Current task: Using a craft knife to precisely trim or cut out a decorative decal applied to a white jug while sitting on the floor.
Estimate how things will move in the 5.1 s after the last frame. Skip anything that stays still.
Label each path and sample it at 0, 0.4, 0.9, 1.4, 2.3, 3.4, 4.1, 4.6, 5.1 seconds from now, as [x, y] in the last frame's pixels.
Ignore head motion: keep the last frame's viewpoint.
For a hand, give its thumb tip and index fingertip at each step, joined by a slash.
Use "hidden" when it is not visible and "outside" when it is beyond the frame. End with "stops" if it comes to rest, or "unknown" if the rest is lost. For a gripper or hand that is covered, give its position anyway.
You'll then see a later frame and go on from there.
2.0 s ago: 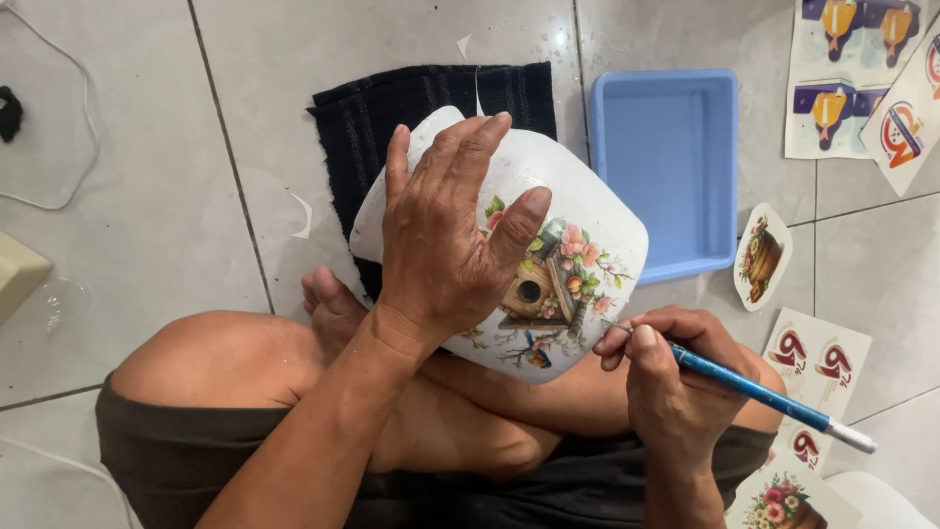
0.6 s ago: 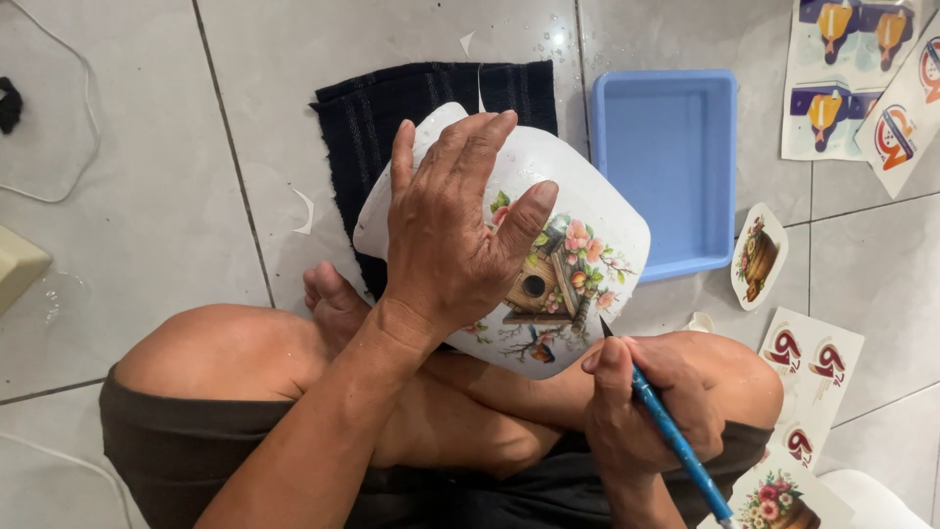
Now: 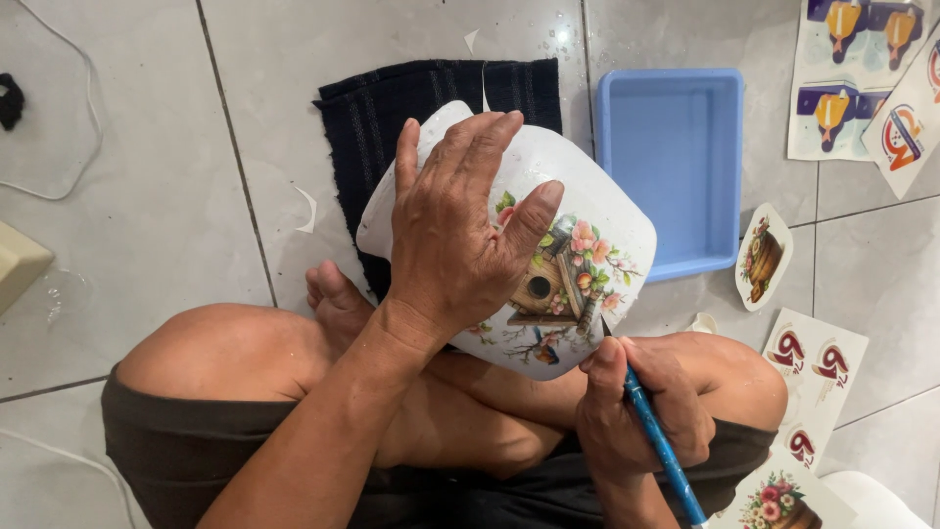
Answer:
blue craft knife: [656, 436] [648, 440] [666, 447] [657, 433] [651, 432] [655, 433] [665, 428] [663, 433] [659, 416]
left hand: [553, 188]/[520, 120] [554, 187]/[522, 119] [553, 187]/[522, 121] [552, 186]/[523, 120] [554, 185]/[523, 120] [553, 185]/[524, 122] [546, 183]/[499, 115] [544, 180]/[492, 119] [544, 180]/[493, 120]
right hand: [625, 348]/[629, 365] [619, 347]/[630, 359] [626, 352]/[625, 352] [630, 334]/[634, 336] [627, 334]/[627, 343] [622, 334]/[613, 346] [633, 333]/[632, 338] [622, 345]/[637, 348] [628, 328]/[635, 328]

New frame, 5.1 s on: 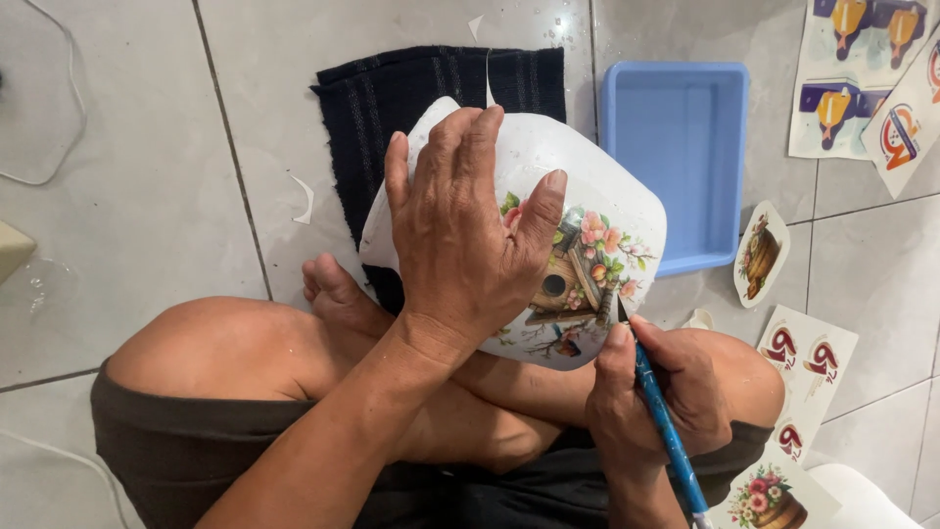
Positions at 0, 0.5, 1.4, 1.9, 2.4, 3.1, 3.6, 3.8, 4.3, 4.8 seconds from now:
blue craft knife: [662, 419] [661, 417] [658, 427] [667, 433] [689, 432] [706, 429] [701, 436] [696, 436] [686, 443] [736, 444]
right hand: [633, 329]/[640, 329] [633, 325]/[638, 323] [629, 336]/[630, 338] [625, 339]/[635, 345] [629, 341]/[636, 345] [633, 336]/[631, 348] [633, 346]/[642, 348] [633, 348]/[644, 349] [637, 351]/[643, 356] [660, 358]/[670, 366]

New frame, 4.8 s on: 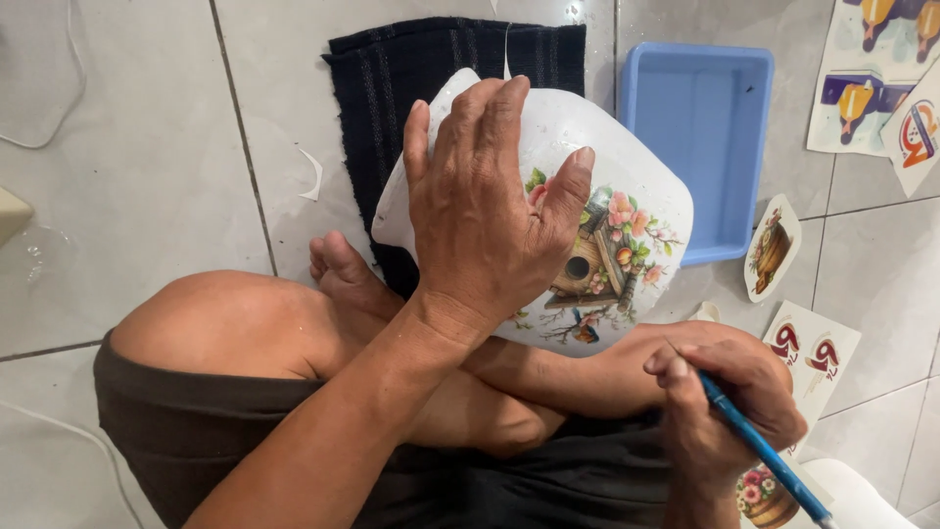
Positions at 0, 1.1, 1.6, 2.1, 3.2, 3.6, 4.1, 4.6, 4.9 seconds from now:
blue craft knife: [754, 438] [698, 419] [697, 420] [703, 416] [809, 325] [809, 321] [807, 318] [812, 304] [799, 336]
left hand: [581, 155]/[526, 84] [583, 159]/[531, 87] [583, 159]/[531, 91] [582, 160]/[533, 92] [581, 164]/[533, 96] [579, 164]/[533, 99] stops
right hand: [678, 348]/[688, 357] [655, 326]/[666, 332] [657, 323]/[666, 332] [657, 321]/[665, 325] [699, 279]/[691, 284] [697, 275]/[687, 282] [692, 273]/[684, 279] [695, 266]/[687, 275] [702, 287]/[700, 289]

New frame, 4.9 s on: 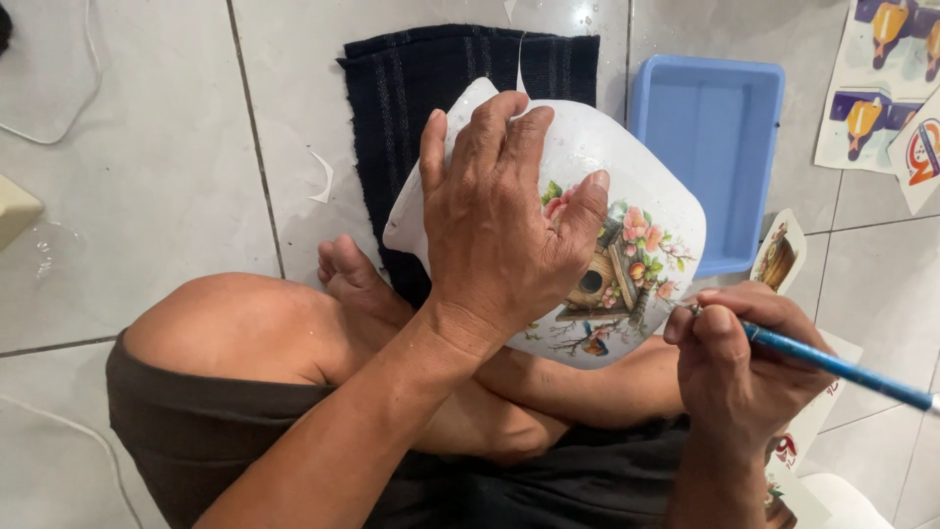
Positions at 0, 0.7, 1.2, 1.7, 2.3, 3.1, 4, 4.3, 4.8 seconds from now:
blue craft knife: [811, 356] [810, 378] [807, 384] [806, 389] [817, 393] [821, 413] [787, 422] [811, 381] [625, 347]
white jug with birdhouse decal: [552, 228] [551, 228] [551, 229] [551, 229] [553, 228] [561, 235] [579, 233] [585, 207] [615, 174]
left hand: [598, 178]/[551, 118] [599, 180]/[553, 122] [598, 180]/[552, 123] [599, 180]/[552, 120] [598, 179]/[553, 122] [599, 182]/[554, 121] [608, 151]/[551, 70] [617, 123]/[555, 49] [638, 117]/[572, 48]
right hand: [714, 303]/[711, 305] [701, 305]/[699, 312] [699, 311]/[696, 320] [698, 320]/[695, 329] [714, 322]/[716, 329] [737, 342]/[729, 342] [715, 346]/[721, 341] [736, 309]/[751, 303] [643, 356]/[616, 350]

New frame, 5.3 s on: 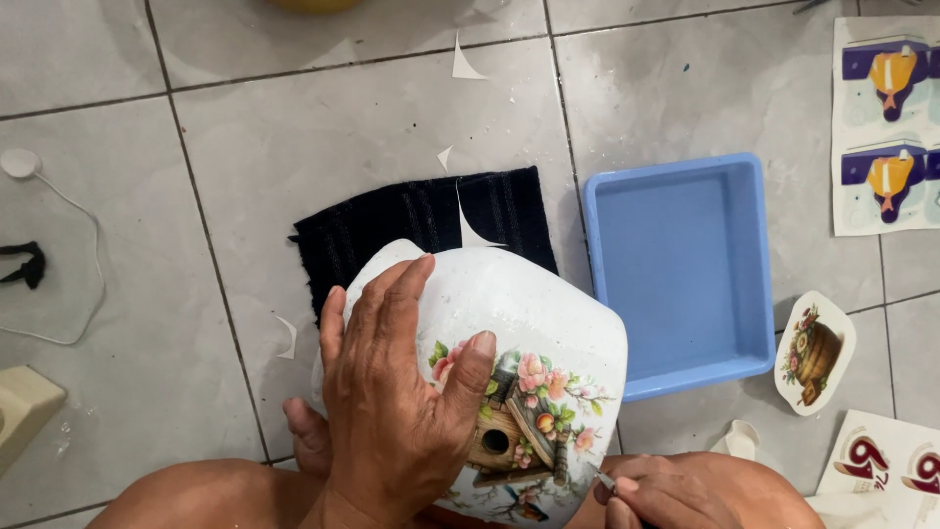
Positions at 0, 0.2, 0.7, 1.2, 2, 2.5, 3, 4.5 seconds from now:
blue craft knife: [611, 483] [613, 482] [620, 488] [672, 528] outside outside outside outside
white jug with birdhouse decal: [479, 382] [477, 383] [479, 382] [474, 386] [469, 386] [461, 397] [455, 405] [452, 425]
left hand: [483, 340]/[433, 263] [485, 342]/[432, 262] [485, 337]/[433, 259] [480, 340]/[429, 262] [478, 335]/[427, 262] [474, 339]/[429, 271] [472, 343]/[431, 277] [467, 363]/[430, 292]
right hand: [620, 502]/[612, 482] [621, 507]/[615, 473] [637, 499]/[619, 489] [639, 485]/[630, 467] [642, 470]/[632, 469] [610, 483]/[619, 464] [597, 467]/[598, 464] [653, 477]/[643, 476]

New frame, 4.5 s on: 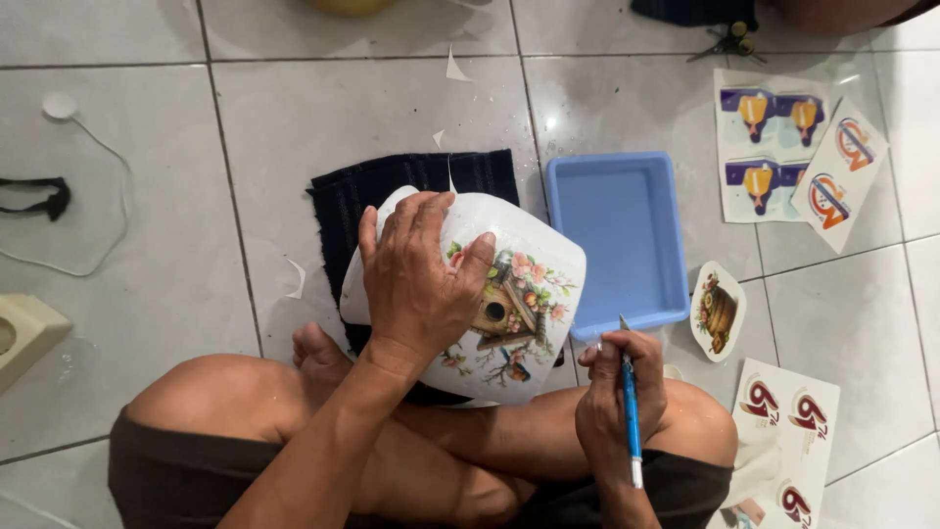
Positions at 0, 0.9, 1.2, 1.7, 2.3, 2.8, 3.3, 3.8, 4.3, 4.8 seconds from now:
blue craft knife: [630, 404] [598, 428] [602, 458] [600, 451] [616, 447] [636, 443] [625, 409] [631, 415] [661, 438] outside
white jug with birdhouse decal: [468, 295] [468, 312] [468, 314] stops
left hand: [485, 239]/[453, 199] [470, 288]/[449, 242] [470, 293]/[448, 244] [468, 295]/[446, 244] [468, 294]/[446, 245] [470, 297]/[449, 245] [469, 295]/[449, 245] [468, 291]/[448, 243] [465, 298]/[440, 235] outside/[615, 509]
right hand: [611, 342]/[604, 342] [570, 371]/[565, 364] [559, 393]/[565, 375] [566, 384]/[559, 387] [581, 378]/[570, 382] [600, 377]/[590, 381] [568, 356]/[559, 367] [576, 358]/[565, 374] [604, 379]/[591, 384] [605, 509]/[590, 502]

